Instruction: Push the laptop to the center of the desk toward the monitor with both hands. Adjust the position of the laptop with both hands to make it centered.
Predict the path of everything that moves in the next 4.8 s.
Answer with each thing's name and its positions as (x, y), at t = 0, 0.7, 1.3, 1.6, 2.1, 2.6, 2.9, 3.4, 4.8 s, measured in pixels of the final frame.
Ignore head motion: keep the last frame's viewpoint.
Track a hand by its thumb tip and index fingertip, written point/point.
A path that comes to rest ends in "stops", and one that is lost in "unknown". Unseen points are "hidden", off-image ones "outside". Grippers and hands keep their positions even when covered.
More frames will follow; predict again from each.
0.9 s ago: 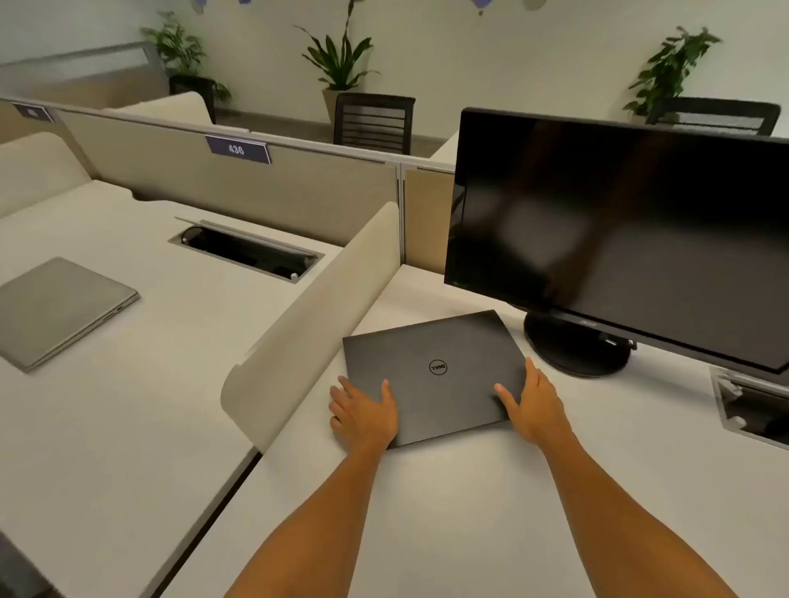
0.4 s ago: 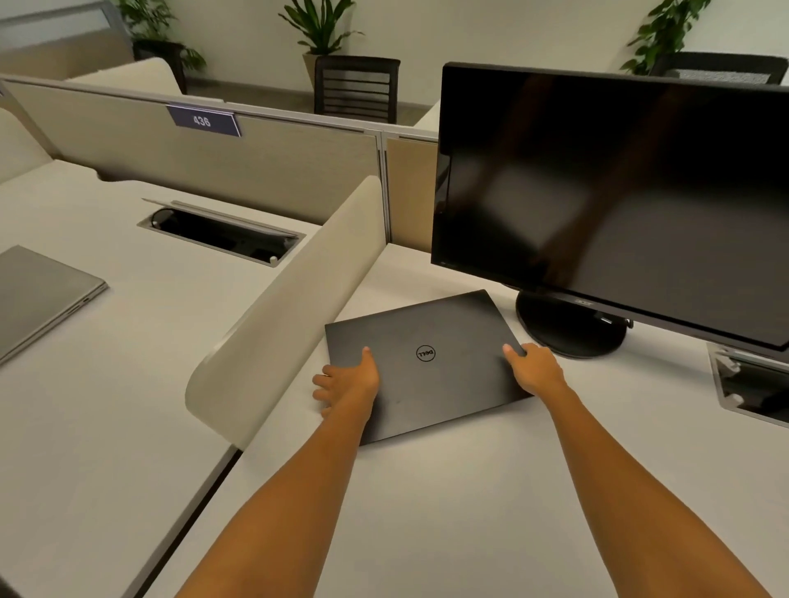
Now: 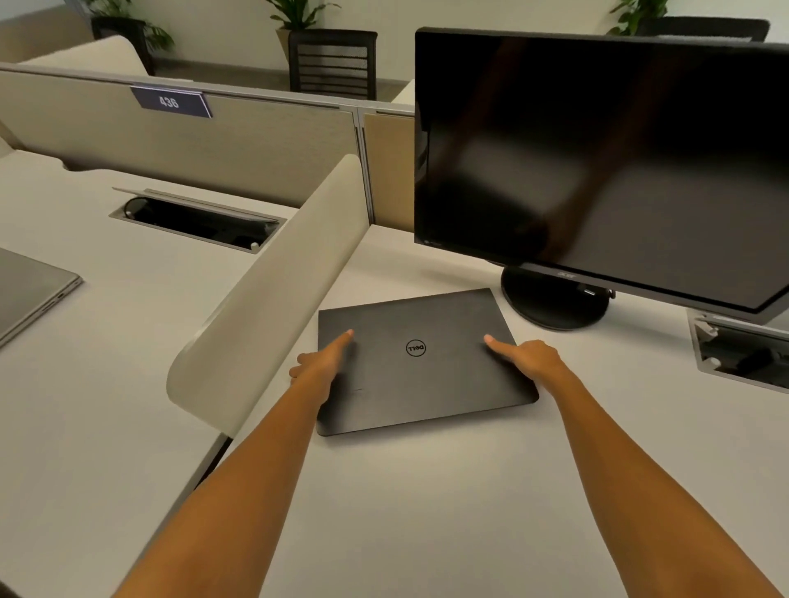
dark gray Dell laptop: (419, 356) (478, 470) (527, 597) outside outside outside outside outside outside
left hand: (350, 330)/(311, 360) (406, 434)/(368, 433) (444, 544)/(402, 513) (444, 570)/(403, 533) (434, 587)/(385, 570) outside/(402, 518) outside/(402, 509) outside/(408, 476) outside/(399, 482)
right hand: (486, 339)/(507, 361) (576, 490)/(577, 489) outside outside outside outside outside outside outside

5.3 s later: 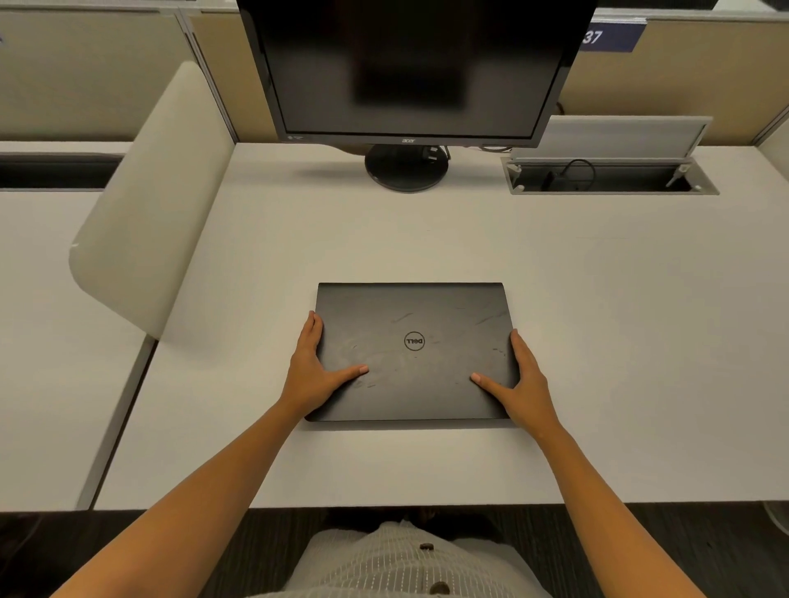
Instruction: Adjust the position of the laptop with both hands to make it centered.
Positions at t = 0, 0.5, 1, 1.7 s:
left hand: (365, 365)/(314, 314) (365, 370)/(313, 319) (361, 360)/(314, 317) (358, 349)/(326, 313)

